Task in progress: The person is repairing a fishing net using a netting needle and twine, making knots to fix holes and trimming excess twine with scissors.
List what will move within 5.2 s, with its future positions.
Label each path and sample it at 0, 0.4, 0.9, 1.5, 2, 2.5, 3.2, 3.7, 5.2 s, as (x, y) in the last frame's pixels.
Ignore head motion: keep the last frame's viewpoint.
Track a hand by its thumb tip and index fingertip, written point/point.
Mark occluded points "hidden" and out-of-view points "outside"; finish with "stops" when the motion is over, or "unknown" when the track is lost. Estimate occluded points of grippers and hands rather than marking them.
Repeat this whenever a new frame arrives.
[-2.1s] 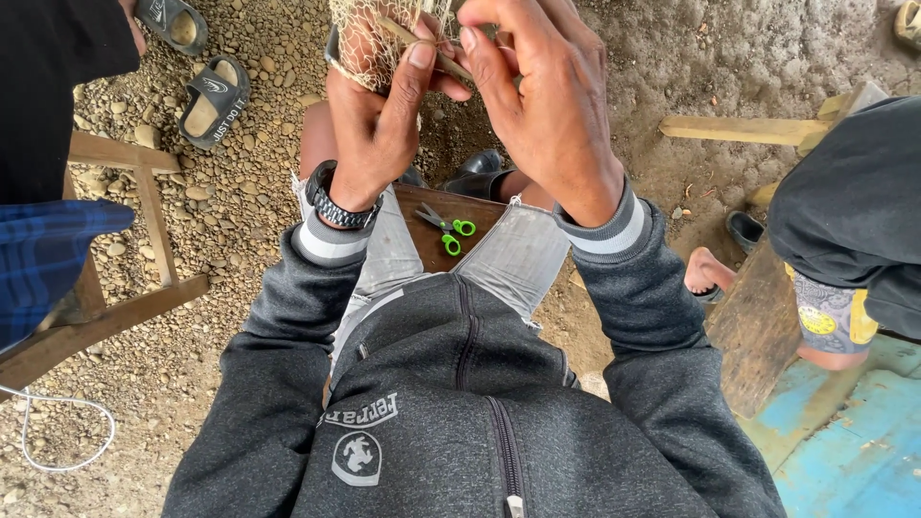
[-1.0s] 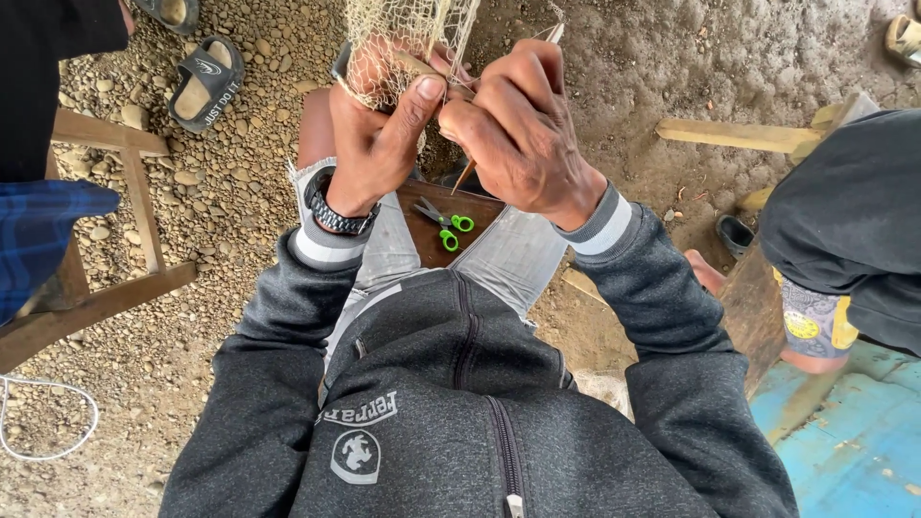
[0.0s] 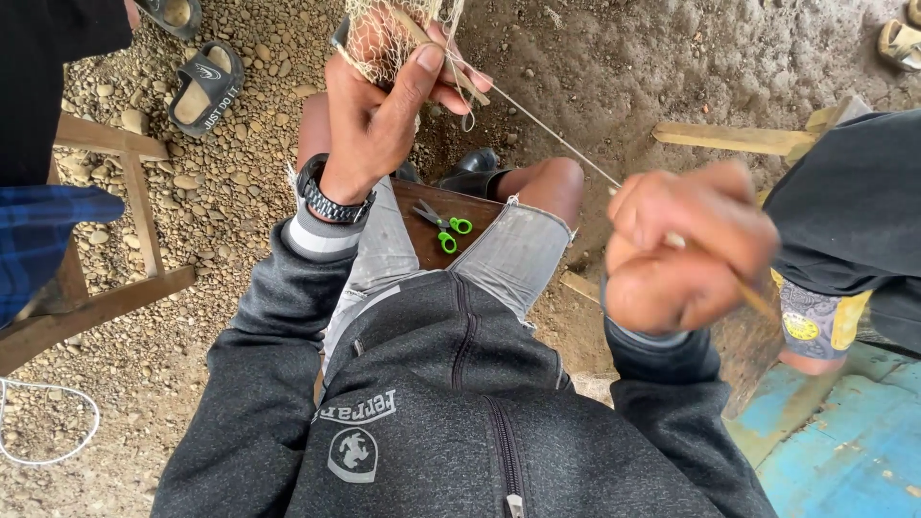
green-handled scissors: (443, 226) (443, 226) (443, 226) (443, 226) (443, 226) (539, 202) (183, 235) (143, 236) (98, 238)
beige fishing net: (391, 32) (394, 30) (427, 72) (394, 47) (397, 39) (394, 44) (459, 40) (433, 29) (402, 33)
wooden netting needle with twine: (705, 259) (613, 302) (430, 331) hidden hidden hidden (626, 315) hidden hidden
flat wooden gauge stick: (440, 56) (441, 53) (457, 125) (459, 51) (464, 35) (441, 24) outside (472, 19) (440, 20)
left hand: (435, 52)/(450, 49) (437, 41)/(452, 47) (451, 120)/(468, 125) (426, 33)/(463, 46) (401, 26)/(455, 13) outside outside (457, 10)/outside outside/(446, 11)
right hand: (725, 267)/(638, 223) (494, 285)/(476, 272) (416, 311)/(406, 296) (520, 194)/(478, 184) (443, 240)/(452, 221) (542, 198)/(536, 200) (196, 239)/(176, 238) (160, 238)/(131, 233) (95, 251)/(81, 250)

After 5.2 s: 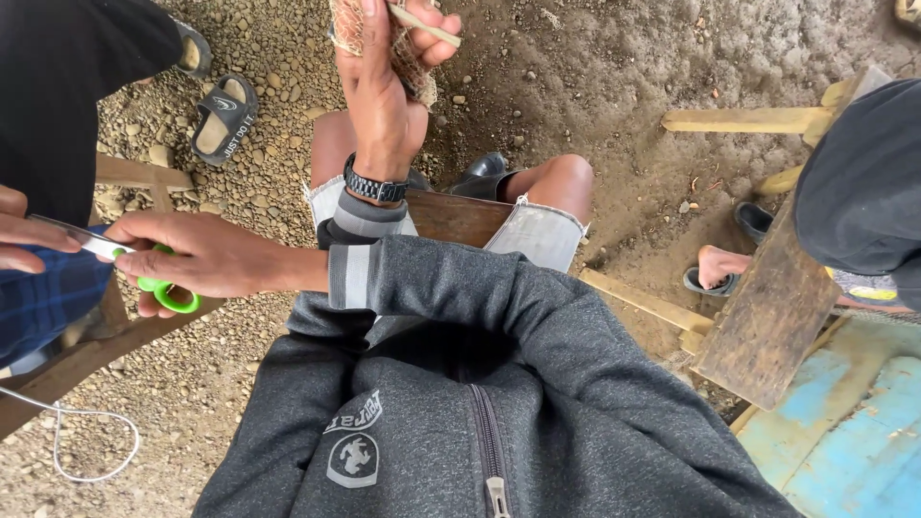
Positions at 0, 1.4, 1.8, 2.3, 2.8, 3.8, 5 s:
beige fishing net: (386, 40) (357, 57) (395, 66) (405, 55) (419, 55) (432, 42) (403, 47)
wooden netting needle with twine: hidden hidden hidden (786, 377) hidden hidden (604, 272)
flat wooden gauge stick: (420, 24) (301, 72) (433, 52) (455, 43) (469, 46) (452, 30) (457, 46)
left hand: (372, 8)/(426, 16) (232, 64)/(282, 32) (381, 29)/(408, 19) (425, 42)/(460, 16) (445, 51)/(469, 32) (437, 45)/(475, 30) (438, 29)/(474, 34)
right hand: (121, 268)/(109, 269) (361, 205)/(346, 201) (634, 304)/(610, 269) (866, 427)/(830, 404) (538, 284)/(522, 262) unknown

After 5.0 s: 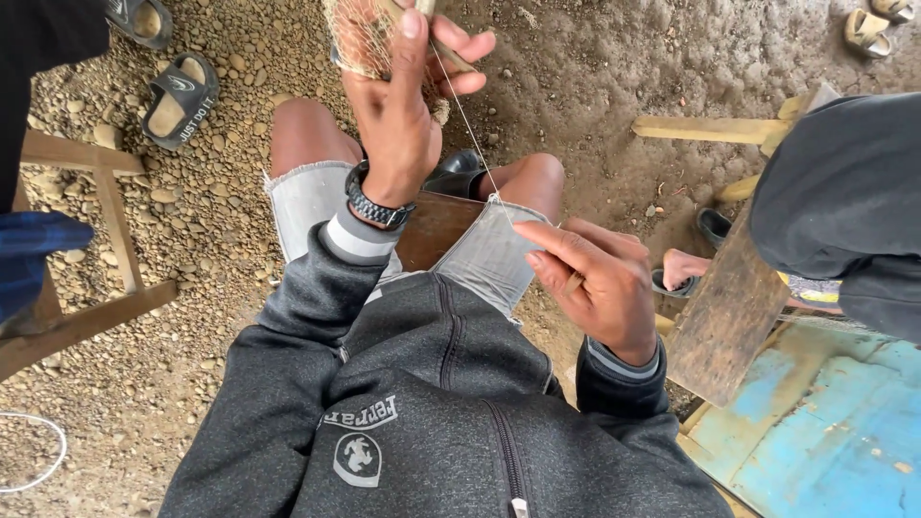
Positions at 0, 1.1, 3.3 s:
beige fishing net: (374, 37) (383, 54) (389, 58)
wooden netting needle with twine: (576, 279) (485, 55) hidden
flat wooden gauge stick: (432, 40) (444, 70) (445, 39)
left hand: (412, 20)/(449, 29) (429, 72)/(451, 62) (389, 38)/(468, 29)
right hand: (531, 249)/(521, 221) (503, 43)/(501, 65) (597, 15)/(617, 65)

